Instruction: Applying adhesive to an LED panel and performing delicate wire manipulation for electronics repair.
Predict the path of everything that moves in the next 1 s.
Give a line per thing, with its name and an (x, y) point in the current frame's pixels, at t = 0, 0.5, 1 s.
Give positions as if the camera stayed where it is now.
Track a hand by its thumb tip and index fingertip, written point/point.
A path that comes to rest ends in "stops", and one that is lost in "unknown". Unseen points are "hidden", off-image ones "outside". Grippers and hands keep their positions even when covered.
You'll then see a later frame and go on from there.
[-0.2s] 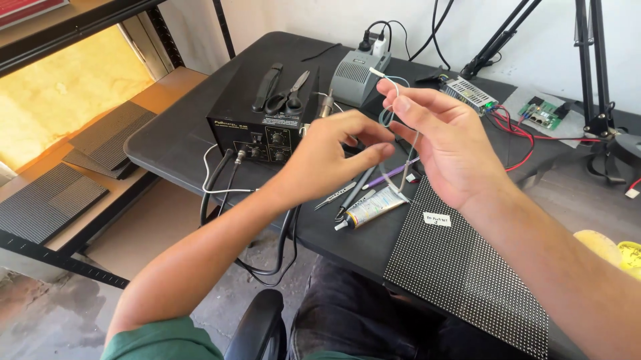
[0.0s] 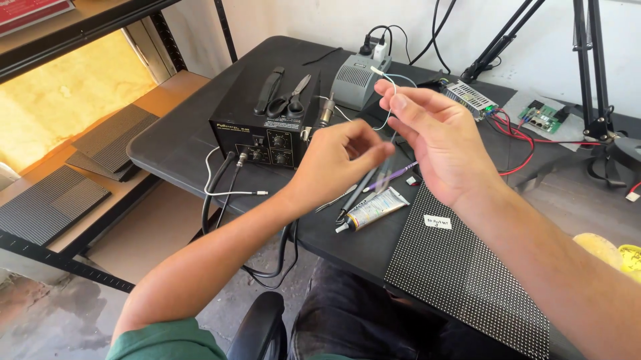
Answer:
thin grey-green wire with white connector: (389, 116) (378, 130) (369, 137)
left hand: (391, 147)/(376, 152) (352, 151)/(344, 146) (335, 154)/(329, 153)
right hand: (396, 101)/(391, 96) (381, 99)/(379, 100) (372, 117)/(369, 117)

